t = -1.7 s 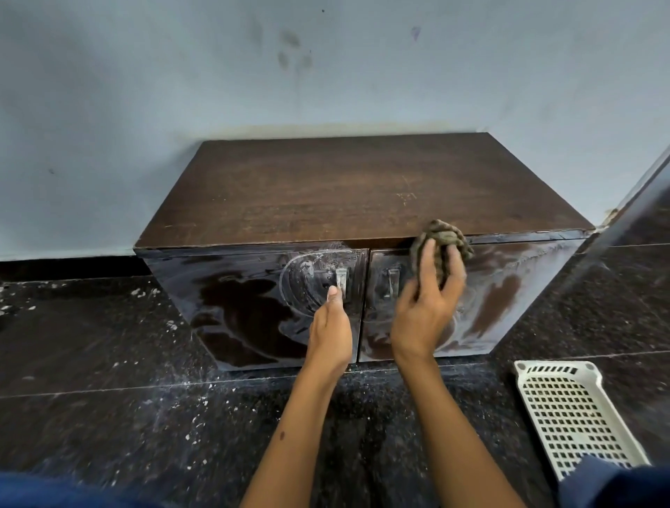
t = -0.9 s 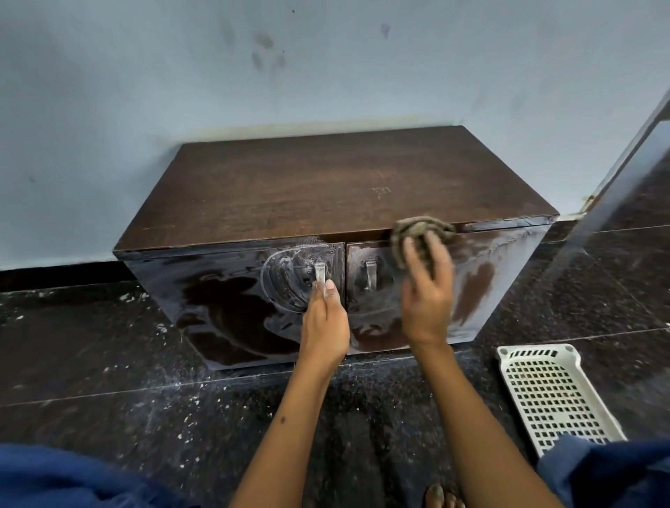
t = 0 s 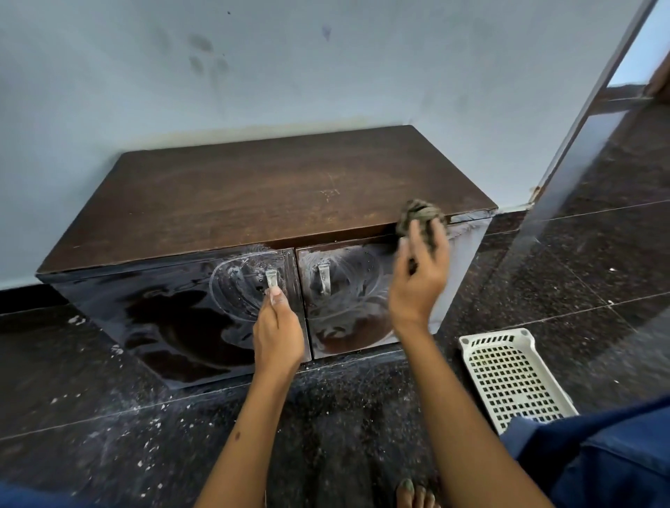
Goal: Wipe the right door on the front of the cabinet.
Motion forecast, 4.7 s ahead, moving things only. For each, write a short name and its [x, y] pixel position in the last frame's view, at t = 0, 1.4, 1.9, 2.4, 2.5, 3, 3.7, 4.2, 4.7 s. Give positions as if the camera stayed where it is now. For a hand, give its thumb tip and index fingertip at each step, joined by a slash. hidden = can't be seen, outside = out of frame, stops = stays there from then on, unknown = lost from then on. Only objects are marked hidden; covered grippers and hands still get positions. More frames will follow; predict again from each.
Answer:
checkered cleaning cloth: [421, 220] [477, 215] [310, 242] [277, 247] [235, 250] [208, 263] [190, 259] [95, 268] [79, 268]
left hand: [272, 284]/[270, 286] [289, 286]/[281, 284] [238, 302]/[210, 278] [137, 308]/[91, 291] [142, 311]/[103, 294] [131, 310]/[107, 294] [76, 316]/[83, 305] [6, 348]/[46, 329] [11, 354]/[56, 335]
right hand: [403, 239]/[416, 219] [454, 228]/[472, 216] [296, 273]/[297, 247] [260, 281]/[266, 254] [206, 287]/[220, 253] [191, 304]/[191, 270] [181, 300]/[178, 270] [112, 314]/[96, 284] [98, 320]/[80, 291]

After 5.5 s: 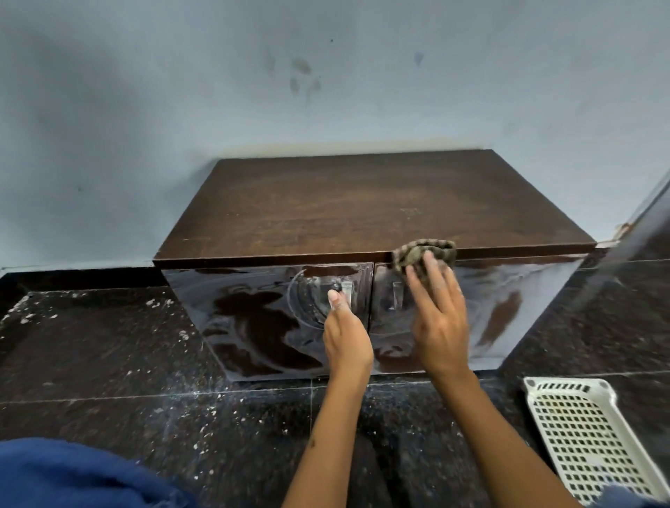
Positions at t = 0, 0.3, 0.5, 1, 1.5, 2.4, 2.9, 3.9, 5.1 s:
checkered cleaning cloth: [424, 255] [423, 269] [395, 273] [409, 280] [375, 303] [409, 284] [408, 277] [418, 293] [380, 310]
left hand: [332, 291]/[343, 289] [341, 291]/[344, 287] [340, 291]/[347, 287] [353, 294]/[349, 283] [341, 293]/[338, 280] [370, 288]/[388, 295] [368, 291]/[394, 298] [374, 294]/[391, 302] [319, 285]/[341, 286]
right hand: [427, 299]/[416, 265] [414, 307]/[412, 275] [404, 316]/[390, 290] [409, 323]/[406, 290] [351, 335]/[363, 304] [395, 316]/[400, 291] [403, 310]/[406, 284] [416, 318]/[416, 295] [368, 337]/[381, 312]

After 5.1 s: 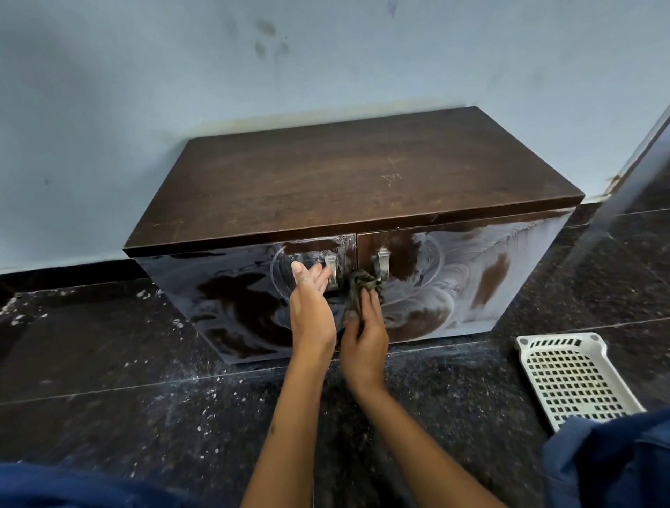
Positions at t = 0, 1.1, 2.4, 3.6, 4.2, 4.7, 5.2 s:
checkered cleaning cloth: [362, 284] [357, 291] [397, 288] [399, 266] [419, 250] [453, 238] [447, 248]
left hand: [294, 263]/[320, 262] [305, 261]/[320, 253] [350, 262]/[369, 266] [344, 257]/[363, 264] [360, 262]/[378, 268] [359, 260]/[380, 267] [374, 259]/[380, 265]
right hand: [352, 311]/[364, 286] [344, 314]/[364, 286] [394, 310]/[396, 286] [385, 286]/[396, 263] [405, 286]/[408, 256] [436, 278]/[447, 236] [426, 281]/[443, 245]

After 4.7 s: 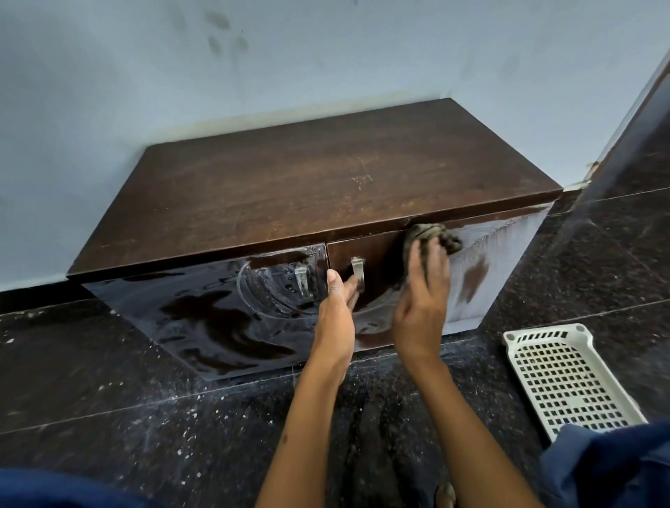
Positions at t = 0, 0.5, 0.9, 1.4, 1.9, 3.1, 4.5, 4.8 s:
checkered cleaning cloth: [430, 241] [425, 251] [441, 253] [463, 243] [482, 231] [519, 228] [501, 273] [493, 269]
left hand: [331, 271]/[356, 275] [348, 270]/[357, 272] [348, 269]/[353, 274] [342, 270]/[356, 271] [347, 273]/[354, 272] [353, 275]/[356, 274] [346, 276]/[358, 273] [345, 278]/[356, 277]
right hand: [416, 283]/[423, 239] [405, 287]/[420, 249] [419, 286]/[445, 243] [440, 270]/[472, 232] [462, 252]/[492, 218] [498, 262]/[529, 223] [501, 278]/[524, 257] [485, 279]/[516, 254]

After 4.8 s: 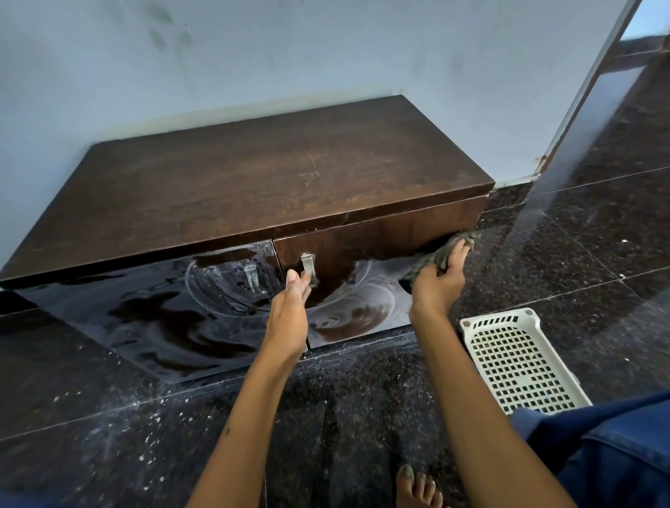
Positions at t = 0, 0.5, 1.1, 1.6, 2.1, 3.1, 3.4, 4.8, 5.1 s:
checkered cleaning cloth: [440, 259] [442, 264] [424, 254] [400, 260] [383, 291] [343, 285] [340, 294] [304, 309] [300, 319]
left hand: [292, 271]/[308, 270] [291, 270]/[307, 267] [293, 270]/[307, 268] [297, 271]/[309, 269] [295, 271]/[309, 267] [291, 270]/[309, 268] [291, 270]/[313, 268] [282, 259]/[308, 275] [277, 258]/[306, 274]
right hand: [432, 269]/[460, 244] [438, 272]/[463, 251] [409, 276]/[437, 249] [377, 292]/[400, 254] [373, 304]/[399, 273] [327, 310]/[351, 272] [322, 301]/[352, 279] [280, 325]/[288, 305] unknown

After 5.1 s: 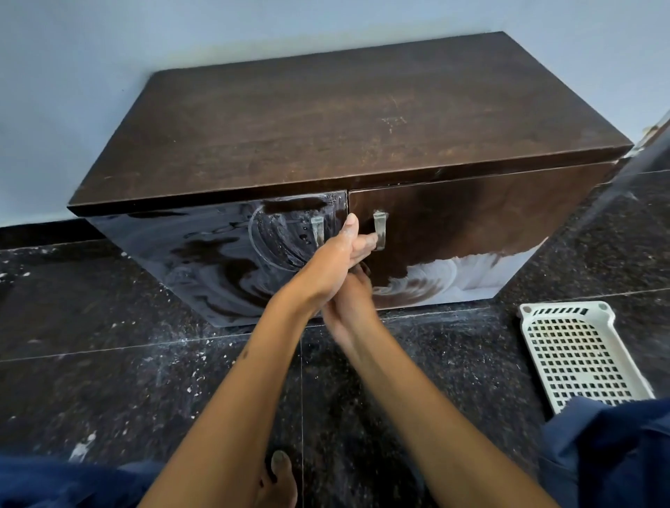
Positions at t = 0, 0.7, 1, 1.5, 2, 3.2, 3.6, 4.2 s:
checkered cleaning cloth: [357, 285] [343, 305] [353, 297] [346, 312] [346, 312] [363, 317] [352, 328] [379, 283]
left hand: [352, 217]/[375, 238] [363, 212]/[378, 233] [357, 214]/[376, 237] [363, 214]/[378, 234] [361, 216]/[376, 234] [365, 226]/[378, 234] [364, 228]/[378, 235] [357, 220]/[374, 232]

